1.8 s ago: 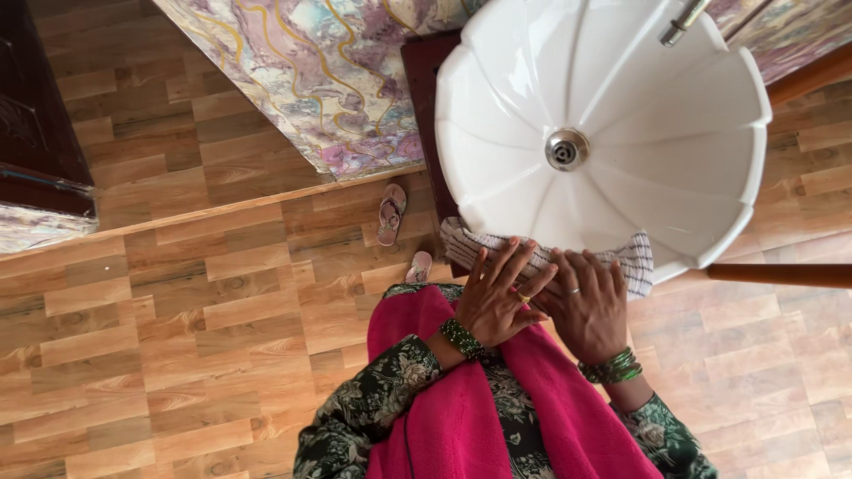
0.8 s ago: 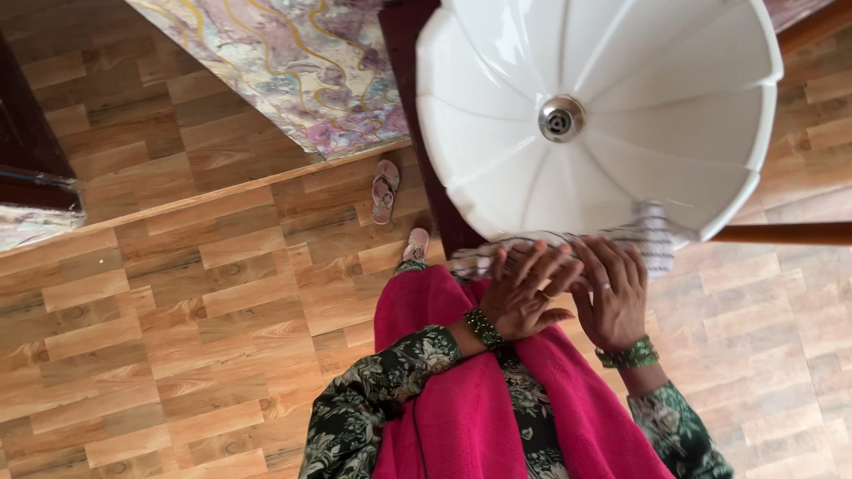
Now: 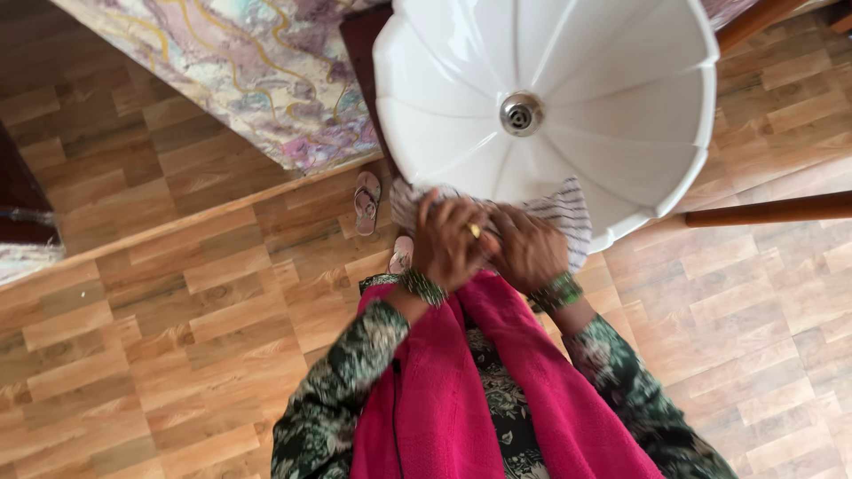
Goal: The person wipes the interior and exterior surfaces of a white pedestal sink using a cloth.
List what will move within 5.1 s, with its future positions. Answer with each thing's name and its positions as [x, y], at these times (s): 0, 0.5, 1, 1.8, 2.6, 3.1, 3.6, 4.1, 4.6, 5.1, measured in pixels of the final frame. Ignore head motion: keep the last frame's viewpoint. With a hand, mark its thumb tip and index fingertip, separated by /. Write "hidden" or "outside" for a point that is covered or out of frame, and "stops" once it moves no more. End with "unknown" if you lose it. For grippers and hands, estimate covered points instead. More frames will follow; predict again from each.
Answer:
white striped cloth: [499, 213] [586, 220] [483, 212] [545, 239] [541, 217] [590, 221] [636, 166] [631, 151] [608, 216] [627, 150]
left hand: [496, 238]/[485, 212] [600, 277]/[597, 226] [481, 232]/[477, 209] [554, 307]/[548, 246] [580, 268]/[550, 207] [641, 283]/[626, 207] [686, 192]/[665, 131] [669, 189]/[647, 136] [641, 271]/[609, 250] [687, 168]/[645, 109]
right hand: [482, 237]/[493, 213] [616, 221]/[602, 216] [468, 225]/[483, 205] [537, 264]/[554, 227] [559, 245]/[556, 217] [632, 229]/[630, 204] [696, 128]/[675, 120] [669, 127]/[653, 121] [656, 207]/[644, 197] [665, 108]/[654, 97]

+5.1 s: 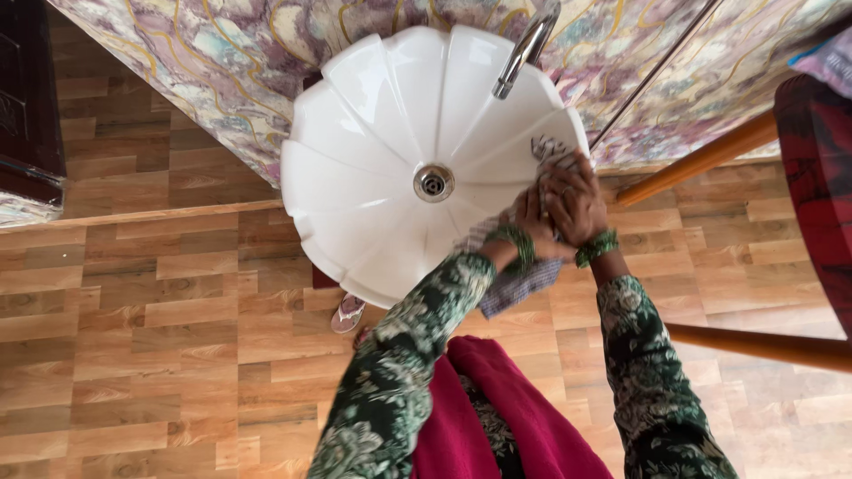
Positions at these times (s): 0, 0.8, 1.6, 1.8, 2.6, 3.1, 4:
white striped cloth: [522, 226] [450, 292] [518, 242] [478, 271] [364, 254] [378, 280] [334, 236]
left hand: [573, 256]/[551, 193] [482, 352]/[470, 294] [560, 271]/[554, 223] [506, 312]/[497, 272] [349, 226]/[355, 230] [374, 328]/[351, 288] [337, 259]/[308, 222]
right hand: [552, 194]/[548, 182] [475, 314]/[479, 285] [568, 219]/[553, 217] [504, 277]/[507, 267] [362, 254]/[359, 236] [375, 310]/[367, 271] [361, 257]/[350, 224]

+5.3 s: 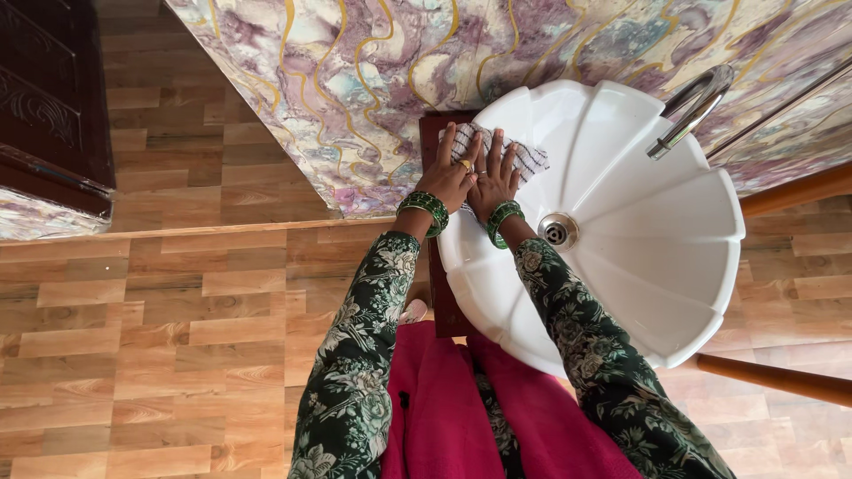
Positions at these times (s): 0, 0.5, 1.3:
white striped cloth: [493, 154] [474, 223] [461, 279]
left hand: [474, 175]/[480, 131] [467, 247]/[460, 210] [512, 340]/[478, 290]
right hand: [466, 175]/[480, 137] [462, 250]/[461, 217] [484, 310]/[477, 275]

